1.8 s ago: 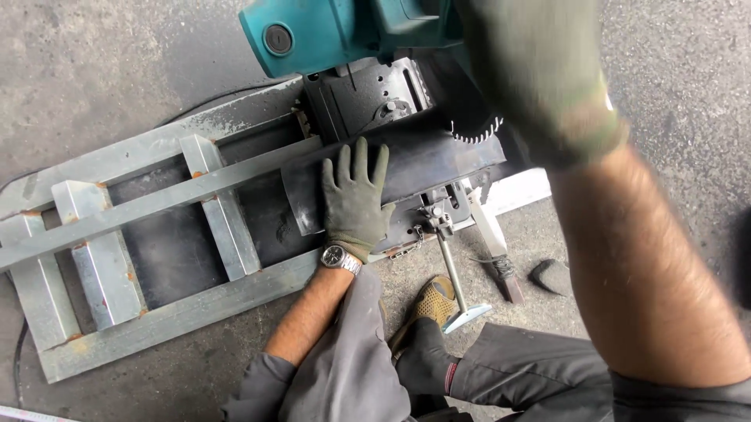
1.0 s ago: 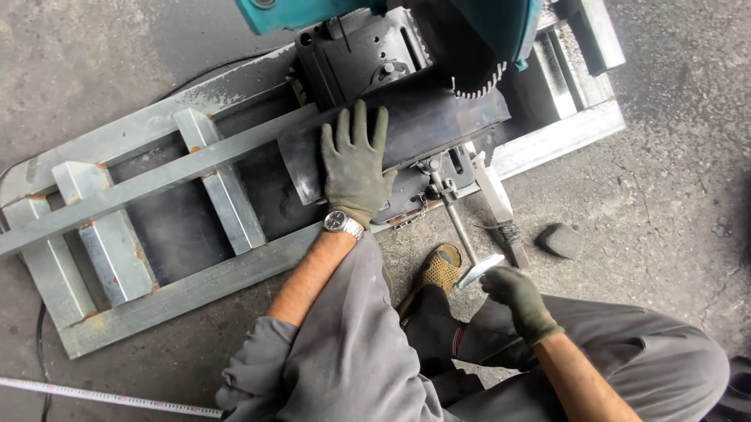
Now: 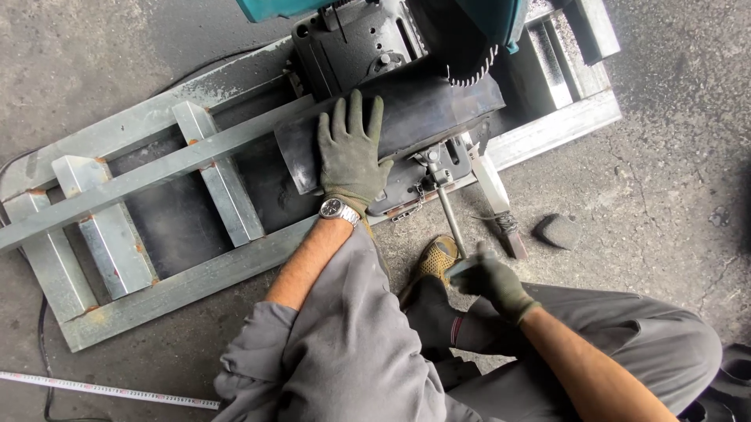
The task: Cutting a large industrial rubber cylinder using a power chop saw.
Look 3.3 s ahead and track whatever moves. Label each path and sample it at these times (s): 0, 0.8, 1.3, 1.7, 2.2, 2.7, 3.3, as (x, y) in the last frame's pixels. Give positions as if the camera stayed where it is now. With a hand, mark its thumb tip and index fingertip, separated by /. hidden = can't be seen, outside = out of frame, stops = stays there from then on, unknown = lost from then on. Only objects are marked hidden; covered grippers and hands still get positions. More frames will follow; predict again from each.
right hand: (473, 256)/(466, 260) (468, 259)/(468, 256) (469, 263)/(463, 258) (476, 245)/(461, 264) (452, 265)/(472, 252) (468, 268)/(469, 262) (444, 265)/(484, 253)

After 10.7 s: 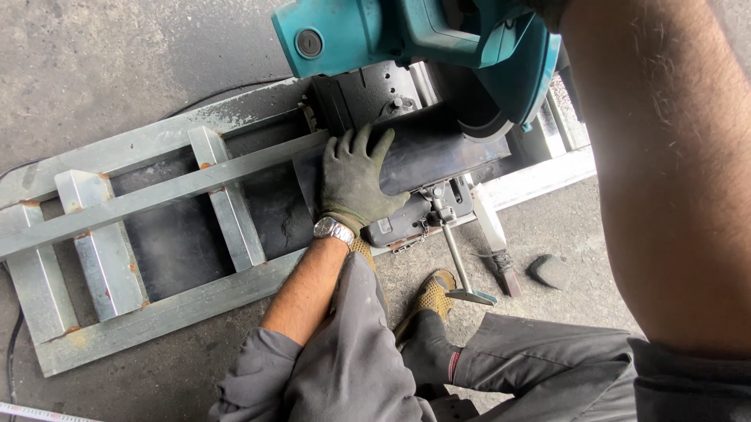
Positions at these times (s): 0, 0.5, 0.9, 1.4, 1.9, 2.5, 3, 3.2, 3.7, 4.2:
teal chop saw head: hidden hidden hidden (428, 47) (428, 55) (431, 61) (429, 70) (428, 72) (429, 80) (425, 87)

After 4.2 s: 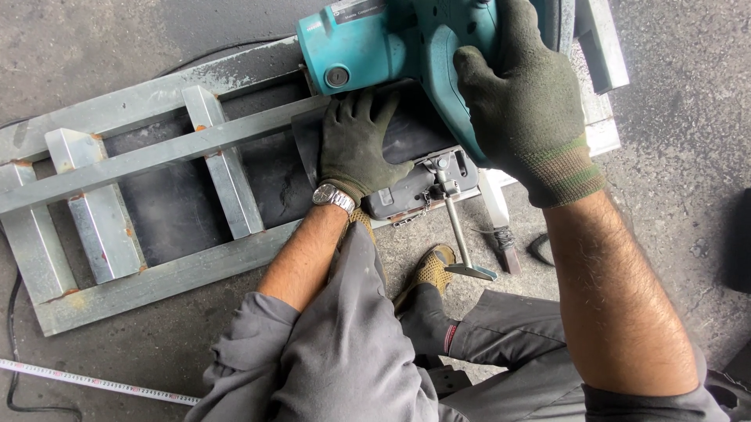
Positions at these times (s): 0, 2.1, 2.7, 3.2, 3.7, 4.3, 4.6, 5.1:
teal chop saw head: (437, 61) outside outside stops
knife with red handle: (500, 220) hidden (499, 211) (530, 207) (497, 208) (484, 187) (478, 159) (524, 215)
left hand: (407, 168)/(391, 96) (405, 160)/(391, 83) (405, 162)/(387, 86) (406, 160)/(388, 82) stops
right hand: (463, 56)/outside outside (485, 229)/(513, 234) (541, 226)/(540, 231) (497, 228)/(509, 240) (475, 181)/(480, 200) (452, 151)/(462, 167) (526, 216)/(538, 218)

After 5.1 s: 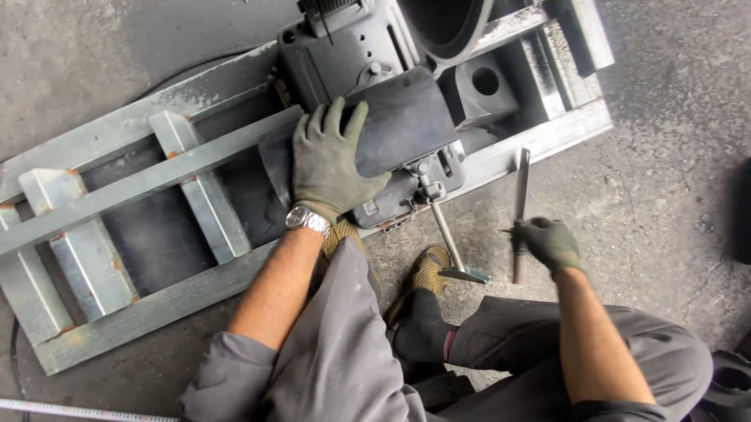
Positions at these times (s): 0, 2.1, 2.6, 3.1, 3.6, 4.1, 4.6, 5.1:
metal vise screw with T-handle: (452, 249) (452, 249) (452, 249) (463, 206) (432, 219) (430, 227) (427, 225) (435, 219)
knife with red handle: (520, 217) (516, 190) stops
right hand: (522, 219)/(534, 220) outside (478, 198)/(487, 211) (475, 199)/(452, 215) (423, 236)/(439, 248) (422, 257)/(422, 281) (437, 239)/(435, 235) (423, 250)/(438, 247)

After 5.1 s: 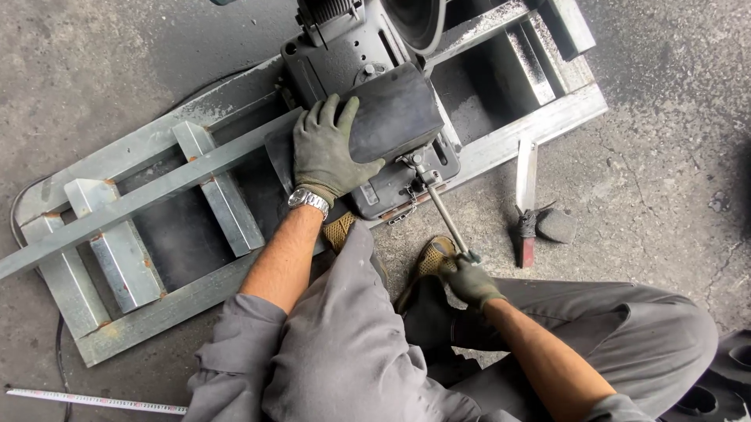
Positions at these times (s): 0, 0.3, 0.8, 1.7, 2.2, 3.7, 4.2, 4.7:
large black rubber cylinder: (357, 127) (357, 127) (357, 127) (357, 127) (371, 133) (315, 185) (433, 254) (577, 285)
metal vise screw with T-handle: (453, 230) (448, 235) (435, 217) (440, 216) (461, 196) (477, 219) (477, 219) hidden
left hand: (378, 165)/(350, 96) (378, 168)/(349, 98) (375, 169)/(349, 101) (374, 168)/(346, 100) (351, 173)/(349, 162) (209, 208)/(232, 202) (333, 256)/(343, 260) (521, 201)/(503, 212)
right hand: (442, 262)/(456, 259) (465, 242)/(466, 237) (418, 223)/(440, 219) (429, 214)/(426, 219) (459, 207)/(465, 204) (413, 200)/(416, 145) (532, 238)/(516, 231) (660, 329)/(626, 332)

